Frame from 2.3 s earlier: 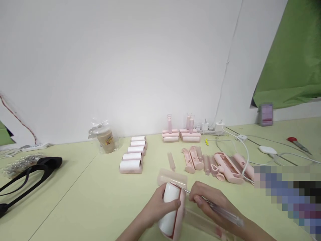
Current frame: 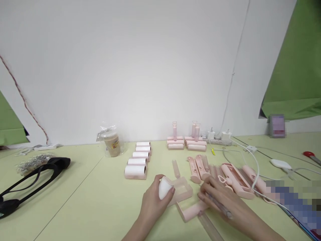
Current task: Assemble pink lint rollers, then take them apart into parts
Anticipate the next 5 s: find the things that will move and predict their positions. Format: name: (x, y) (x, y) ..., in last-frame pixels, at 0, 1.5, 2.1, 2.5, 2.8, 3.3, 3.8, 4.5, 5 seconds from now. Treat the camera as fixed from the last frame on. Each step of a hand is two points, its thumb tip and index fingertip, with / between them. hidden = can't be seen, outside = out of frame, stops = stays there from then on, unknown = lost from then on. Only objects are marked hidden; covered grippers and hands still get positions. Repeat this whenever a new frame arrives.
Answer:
clear-handled screwdriver: (217, 204) (215, 201) (214, 190) (197, 154) (188, 149) (183, 158) (228, 143) (224, 207) (220, 196)
white lint roll: (165, 188) (169, 190) (166, 186) (182, 164) (175, 165) (163, 159) (172, 185) (132, 181) (132, 181)
translucent pink roller cover: (181, 190) (181, 190) (181, 190) (181, 190) (181, 190) (181, 190) (178, 194) (132, 189) (132, 189)
pink lint roller frame: (193, 210) (195, 209) (195, 209) (195, 209) (195, 209) (195, 209) (195, 209) (180, 203) (170, 189)
left hand: (171, 188)/(166, 180) (173, 192)/(170, 179) (170, 187)/(166, 174) (192, 164)/(188, 158) (181, 163)/(179, 159) (169, 156)/(163, 145) (174, 191)/(172, 174) (172, 197)/(170, 185) unknown
right hand: (202, 194)/(206, 201) (193, 186)/(192, 196) (194, 177)/(195, 183) (182, 146)/(190, 155) (177, 167)/(177, 152) (182, 152)/(180, 157) (225, 133)/(215, 137) (199, 223)/(200, 220) unknown

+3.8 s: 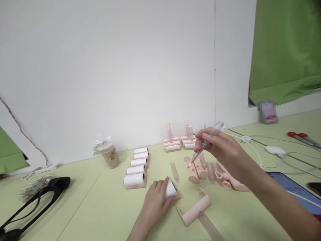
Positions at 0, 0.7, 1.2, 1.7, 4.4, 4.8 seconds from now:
clear-handled screwdriver: (207, 142) (222, 204) (216, 193) (209, 183) (222, 156) (209, 151)
white lint roll: (170, 189) (131, 192) stops
translucent pink roller cover: (175, 198) (130, 200) stops
pink lint roller frame: (196, 210) (180, 207) (170, 193) (163, 183) (178, 170) (178, 170)
translucent pink roller handle: (211, 228) hidden hidden hidden (149, 212) (172, 180)
left hand: (171, 195)/(169, 177) (169, 202)/(168, 190) unknown
right hand: (203, 133)/(196, 138) (200, 224)/(200, 221) unknown

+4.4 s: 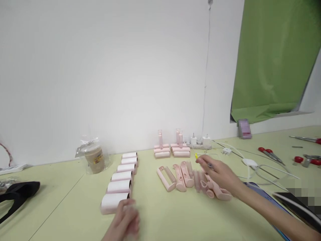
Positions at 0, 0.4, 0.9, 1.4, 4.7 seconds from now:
clear-handled screwdriver: (210, 165) (197, 160) (183, 142) (187, 149) hidden
translucent pink roller handle: (134, 224) (157, 193) (155, 188) (152, 183) (152, 183)
white lint roll: hidden hidden hidden (178, 163) (175, 204)
pink lint roller frame: (181, 151) (181, 151) (179, 150) (179, 157) (182, 209)
translucent pink roller handle: (181, 139) (181, 139) (180, 138) (186, 143) hidden
left hand: (138, 197)/(138, 197) (157, 175)/(153, 174) (165, 183)/(162, 176) (166, 183)/(157, 171) (182, 189)/(175, 185)
right hand: (201, 160)/(199, 164) (191, 157)/(192, 163) (180, 143)/(182, 141) (179, 150)/(180, 149) unknown

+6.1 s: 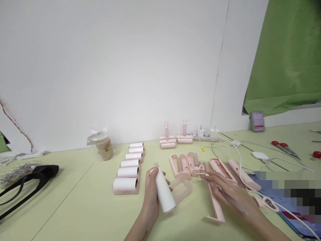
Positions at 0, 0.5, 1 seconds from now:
clear-handled screwdriver: (231, 199) (223, 215) (188, 207)
white lint roll: (164, 191) (160, 194) (167, 180)
pink lint roller frame: (216, 203) (205, 218) (205, 218)
translucent pink roller handle: (257, 201) (233, 205) (233, 205)
left hand: (157, 167)/(161, 171) (157, 167)/(162, 172) (177, 183)/(170, 175)
right hand: (214, 184)/(204, 178) (196, 190)/(183, 183) (168, 236)/(173, 235)

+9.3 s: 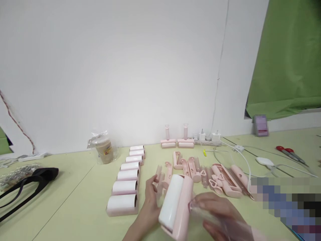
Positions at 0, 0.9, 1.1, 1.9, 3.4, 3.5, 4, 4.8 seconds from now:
clear-handled screwdriver: (206, 214) (206, 236) (204, 235) (192, 210) (217, 207) (214, 213) (217, 211) (192, 182)
white lint roll: (171, 200) (173, 218) (172, 217) (176, 208) (171, 192) (171, 193) (170, 197) (180, 167)
translucent pink roller cover: (186, 203) (183, 197) stops
pink lint roller frame with handle: (185, 208) (184, 223) (182, 222) (187, 211) (232, 209) stops
left hand: (164, 191)/(155, 176) (186, 221)/(182, 207) (188, 218)/(183, 207) (193, 210)/(188, 202) (174, 194)/(171, 184) (174, 195)/(171, 185) (174, 198)/(169, 191) (189, 168)/(182, 161)
right hand: (203, 224)/(201, 207) (194, 228)/(194, 238) (196, 226)/(196, 238) (200, 216)/(197, 223) (197, 190)/(198, 207) (193, 196)/(195, 214) (196, 195)/(199, 210) (182, 185)/(184, 165)

